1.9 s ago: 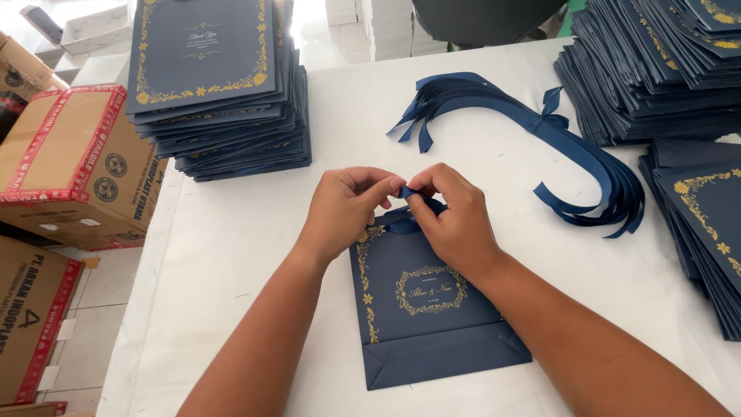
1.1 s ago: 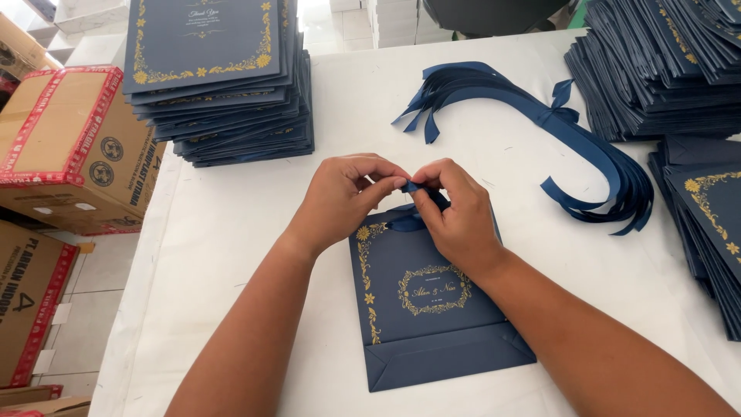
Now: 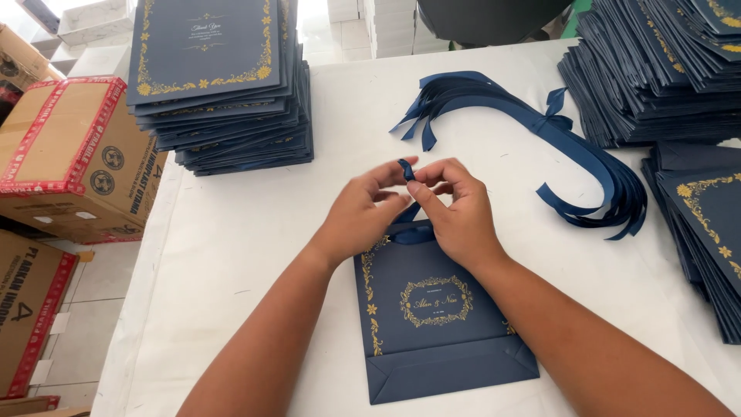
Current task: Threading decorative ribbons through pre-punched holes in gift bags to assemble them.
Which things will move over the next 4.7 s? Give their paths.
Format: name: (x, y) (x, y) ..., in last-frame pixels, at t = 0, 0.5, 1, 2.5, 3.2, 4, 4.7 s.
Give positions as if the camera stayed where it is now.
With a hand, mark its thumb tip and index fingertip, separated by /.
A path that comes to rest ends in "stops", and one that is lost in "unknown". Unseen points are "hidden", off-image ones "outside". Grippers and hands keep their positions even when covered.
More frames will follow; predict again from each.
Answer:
navy gift bag with gold floral print: (438, 307) (434, 308) (432, 307) (436, 307) outside (555, 397) (443, 367)
navy satin ribbon: (410, 191) (421, 194) (421, 192) (428, 199) (486, 360) (547, 383) (447, 295)
left hand: (409, 197)/(420, 165) (424, 198)/(430, 197) (422, 200)/(427, 196) (403, 240)/(392, 218) outside outside (379, 279)/(380, 281)
right hand: (409, 182)/(415, 182) (421, 175)/(420, 182) (427, 168)/(424, 174) (462, 181)/(465, 171) outside/(539, 416) outside (550, 349)/(574, 222)

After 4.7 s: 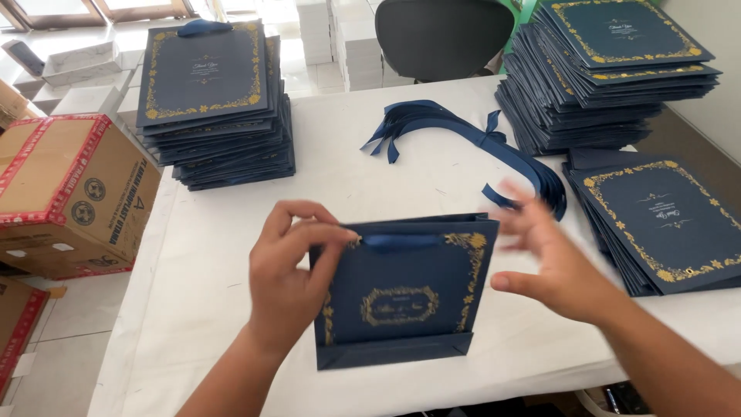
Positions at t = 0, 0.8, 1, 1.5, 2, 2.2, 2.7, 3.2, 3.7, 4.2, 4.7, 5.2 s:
navy gift bag with gold floral print: (401, 295) (381, 195) (311, 192) (185, 71) (190, 46) (206, 58) (208, 63) (219, 61) (224, 90) (225, 80) (209, 66) (209, 66)
left hand: (350, 234)/(351, 235) (393, 315)/(373, 202) (252, 276)/(263, 195) (139, 101)/(137, 102) (175, 72)/(63, 69) (176, 77)/(103, 48) (270, 112)/(235, 66) (242, 27)/(225, 20) (269, 77)/(249, 68) (250, 55)/(237, 38) (316, 99)/(304, 67) (367, 231)/(366, 206)
right hand: (487, 292)/(497, 198) (402, 266)/(401, 222) (387, 228)/(368, 203) (369, 164)/(370, 118) (364, 208)/(370, 156) (365, 208)/(372, 156) (366, 212)/(368, 161) (364, 214)/(369, 162) (366, 215)/(369, 167) (367, 214)/(370, 167) (363, 210)/(369, 164) (521, 191)/(533, 188)

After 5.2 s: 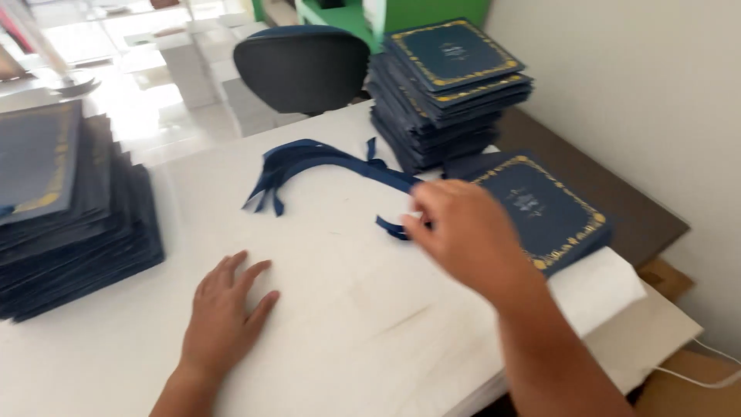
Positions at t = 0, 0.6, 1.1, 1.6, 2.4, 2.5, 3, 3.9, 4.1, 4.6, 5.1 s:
navy gift bag with gold floral print: (535, 206) (507, 190) (339, 336) (317, 348) stops
navy satin ribbon: hidden hidden hidden hidden (404, 184) (399, 185) (316, 265) (358, 233) (367, 240) stops
left hand: (275, 295)/(268, 267) (282, 294)/(276, 264) (313, 341)/(314, 284) (334, 369)/(340, 315) (330, 347)/(335, 311) (330, 344)/(335, 311) (321, 320)/(268, 243) (297, 294)/(302, 288) (288, 289)/(297, 284) (279, 283)/(287, 274) (289, 290)/(285, 268)
right hand: (406, 220)/(416, 214) (533, 232)/(520, 209) (392, 272)/(363, 266) (394, 188)/(401, 181) (398, 171)/(405, 183) (393, 163)/(407, 183) (320, 298)/(327, 290) (297, 292)/(285, 275) (305, 291)/(302, 284) (297, 284)/(299, 280) (306, 278)/(308, 277)

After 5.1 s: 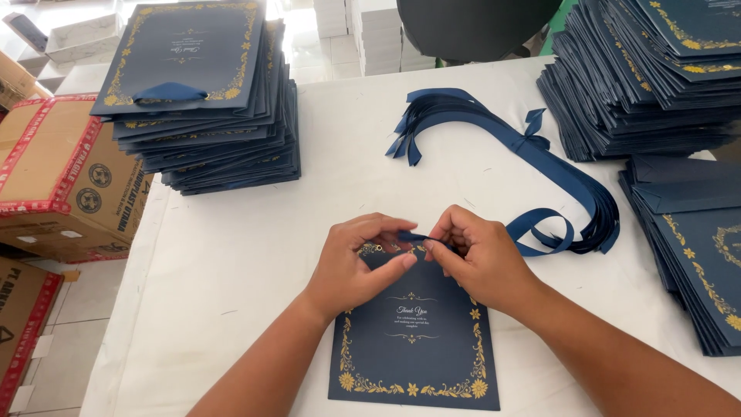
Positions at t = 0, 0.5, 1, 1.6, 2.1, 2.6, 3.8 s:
navy gift bag with gold floral print: (412, 316) (412, 316) (412, 316) (412, 316) (412, 316) (412, 316) (405, 346)
left hand: (415, 254)/(416, 229) (414, 245)/(417, 239) (413, 243)/(418, 236) (413, 247)/(419, 239) (405, 249)/(413, 242) (410, 251)/(418, 244) (405, 276)/(402, 260)
right hand: (428, 245)/(431, 245) (426, 253)/(429, 248) (425, 249)/(423, 247) (428, 247)/(424, 255) (423, 247)/(421, 253) (425, 247)/(418, 252) (424, 265)/(432, 269)

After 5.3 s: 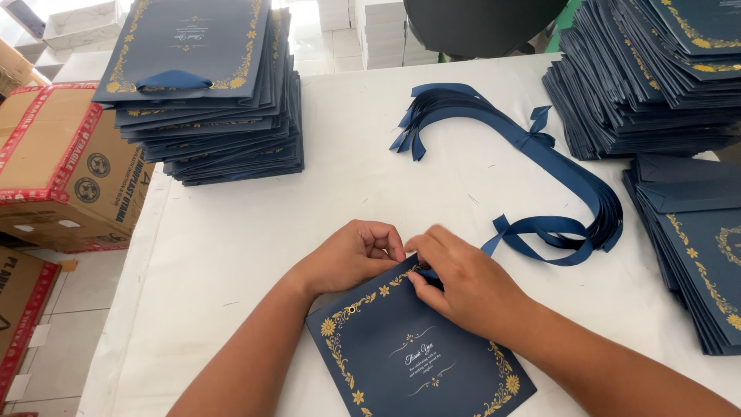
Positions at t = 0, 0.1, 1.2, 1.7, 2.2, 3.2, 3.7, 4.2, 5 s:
navy gift bag with gold floral print: (420, 354) (423, 358) (428, 351) (429, 355) (427, 352) (474, 350) stops
navy satin ribbon: (509, 233) (510, 234) (513, 241) (500, 230) (338, 220) (445, 278) (460, 296) (477, 316) (459, 298)
left hand: (406, 274)/(405, 266) (404, 274)/(404, 265) (412, 303)/(418, 255) (435, 272)/(426, 265) (301, 167)/(347, 194) (417, 229)/(432, 220) (433, 245)/(424, 203) (428, 238)/(420, 224) (406, 237)/(407, 231)
right hand: (412, 274)/(412, 255) (411, 277)/(407, 248) (449, 285)/(452, 290) (438, 262)/(433, 267) (420, 298)/(410, 252) (425, 274)/(423, 276) (426, 284)/(434, 288) (429, 251)/(429, 253) (434, 242)/(437, 244)

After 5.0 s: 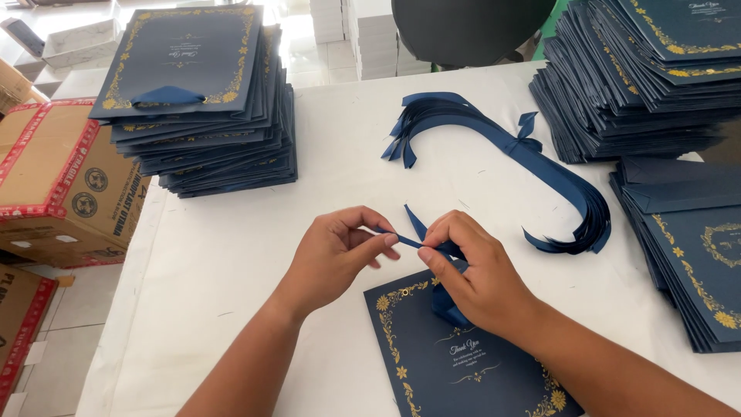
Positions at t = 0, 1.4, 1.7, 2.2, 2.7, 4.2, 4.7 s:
navy satin ribbon: (449, 301) (456, 323) (455, 325) (458, 330) (451, 327) (452, 314) (455, 345)
left hand: (396, 242)/(397, 236) (414, 255)/(416, 240) (415, 264)/(419, 240) (421, 273)/(421, 251) (419, 246)/(422, 244) (418, 242)/(417, 242) (385, 306)/(383, 297)
right hand: (424, 247)/(427, 248) (422, 253)/(419, 261) (422, 255)/(420, 262) (418, 267)/(420, 273) (420, 260)/(424, 257) (427, 243)/(424, 243) (419, 289)/(421, 290)

